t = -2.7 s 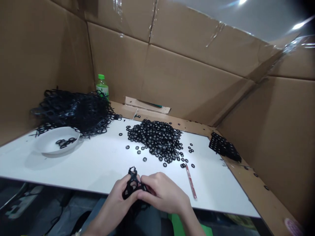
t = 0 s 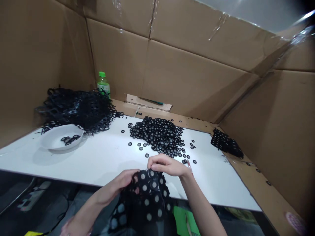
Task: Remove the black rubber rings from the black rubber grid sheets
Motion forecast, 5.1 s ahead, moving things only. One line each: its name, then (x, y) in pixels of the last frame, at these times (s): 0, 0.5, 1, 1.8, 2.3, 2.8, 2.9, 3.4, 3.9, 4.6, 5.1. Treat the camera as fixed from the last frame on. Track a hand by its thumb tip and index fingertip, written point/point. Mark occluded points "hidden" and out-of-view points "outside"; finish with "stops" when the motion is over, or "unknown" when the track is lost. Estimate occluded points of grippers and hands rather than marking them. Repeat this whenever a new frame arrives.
black rubber grid sheet: (147, 199) (144, 202) (139, 195) (143, 190) (140, 184) (138, 181) (140, 181) (134, 176) (135, 174) (132, 177) (132, 188)
left hand: (133, 176)/(140, 175) (146, 180)/(148, 185) (139, 172)/(140, 176) (143, 181)/(143, 172) (139, 171)/(137, 162) (145, 175)/(138, 161) (144, 179)/(138, 162) (136, 170)/(131, 160) (142, 169)/(134, 158) (139, 170)/(127, 160) (129, 168)/(128, 175)
right hand: (151, 167)/(152, 173) (140, 180)/(149, 183) (169, 122)/(171, 128) (147, 178)/(156, 186) (167, 122)/(171, 130) (148, 179)/(157, 185) (148, 181)/(157, 190) (167, 129)/(173, 136) (142, 181)/(151, 182) (174, 149)/(176, 159) (148, 147)/(145, 148)

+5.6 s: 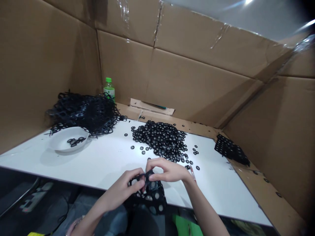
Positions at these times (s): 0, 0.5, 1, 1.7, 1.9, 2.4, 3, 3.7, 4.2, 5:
black rubber grid sheet: (149, 193) (147, 189) (144, 188) (144, 192) (136, 198) (140, 183) (142, 188) (140, 180) (136, 191) (148, 194)
left hand: (142, 180)/(145, 176) (146, 176)/(150, 174) (145, 180)/(146, 183) (145, 180)/(141, 183) (141, 176)/(139, 182) (143, 177)/(136, 170) (145, 182)/(141, 178) (146, 175)/(141, 169) (137, 179)/(137, 177) (143, 179)/(148, 178)
right hand: (149, 180)/(149, 177) (147, 176)/(158, 179) (166, 124)/(170, 131) (150, 177)/(155, 186) (179, 141)/(176, 151) (148, 172)/(159, 173) (169, 132)/(174, 141) (151, 177)/(157, 187) (170, 126)/(172, 133) (156, 182)/(157, 177)

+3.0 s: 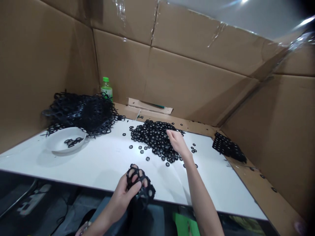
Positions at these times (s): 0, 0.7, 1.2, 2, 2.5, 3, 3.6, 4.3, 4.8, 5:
black rubber grid sheet: (140, 187) (139, 179) (135, 190) (147, 192) (149, 203) (145, 192) (141, 180) (148, 189) (140, 178) (143, 181)
left hand: (143, 180)/(140, 177) (145, 174)/(140, 168) (135, 178)/(135, 176) (142, 178)/(146, 177) (147, 181)/(154, 184) unknown
right hand: (168, 131)/(172, 140) (150, 175)/(156, 186) (168, 125)/(170, 132) (155, 181)/(155, 175) (147, 176)/(150, 186) (174, 123)/(176, 133) (146, 167)/(155, 171) (169, 122)/(173, 131) (148, 180)/(158, 182) (155, 169)/(162, 179)

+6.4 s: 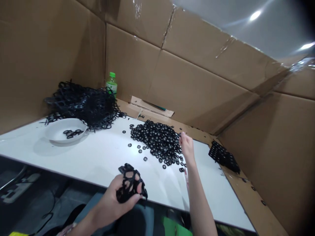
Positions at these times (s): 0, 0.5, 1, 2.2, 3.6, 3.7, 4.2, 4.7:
black rubber grid sheet: (131, 185) (145, 193) (158, 192) (138, 184) (138, 176) (136, 175) (142, 192) (135, 177)
left hand: (138, 192)/(136, 181) (141, 229)/(147, 217) (148, 183)/(148, 191) (141, 174)/(140, 174) (143, 175)/(136, 173) (143, 175)/(134, 175) (146, 184)/(143, 187) (137, 164)/(137, 161)
right hand: (182, 132)/(183, 143) (154, 167)/(142, 156) (159, 173)/(159, 171) (168, 130)/(171, 140) (143, 180)/(154, 178) (144, 180)/(153, 177) (181, 164)/(175, 173) (155, 153)/(148, 155)

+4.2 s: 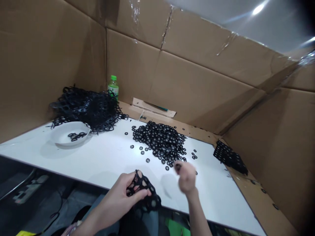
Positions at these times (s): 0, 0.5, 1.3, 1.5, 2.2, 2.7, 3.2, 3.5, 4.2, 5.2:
black rubber grid sheet: (144, 194) (136, 179) (140, 180) (142, 186) (140, 189) (150, 176) (141, 197) (138, 195) (143, 190) (138, 184)
left hand: (147, 186)/(145, 188) (138, 165)/(139, 163) (146, 180)/(143, 177) (146, 187)/(147, 181) (142, 192)/(138, 201) (142, 175)/(141, 186) (142, 186)/(143, 191) (143, 181)/(140, 186) (143, 179)/(143, 189) (137, 168)/(136, 169)
right hand: (183, 165)/(178, 175) (157, 154)/(150, 157) (147, 185)/(155, 193) (151, 186)/(156, 200) (162, 135)/(158, 137) (156, 164)/(156, 154) (151, 174)/(156, 183) (176, 132)/(177, 141) (145, 179)/(150, 187) (144, 174)/(154, 176)

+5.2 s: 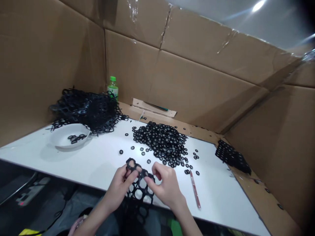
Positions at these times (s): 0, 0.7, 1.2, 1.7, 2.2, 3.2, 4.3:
black rubber grid sheet: (139, 187) (136, 184) (139, 182) (143, 183) (135, 177) (146, 198) (139, 197)
left hand: (137, 171)/(137, 171) (139, 172)/(135, 175) (139, 168)/(133, 168) (147, 177)/(146, 175) (146, 182)/(149, 175) (149, 197)/(147, 207) (145, 175)/(143, 184)
right hand: (145, 177)/(155, 178) (182, 132)/(182, 143) (154, 164)/(158, 180) (156, 168)/(158, 178) (149, 182)/(156, 186) (161, 138)/(159, 142) (152, 172)/(149, 178)

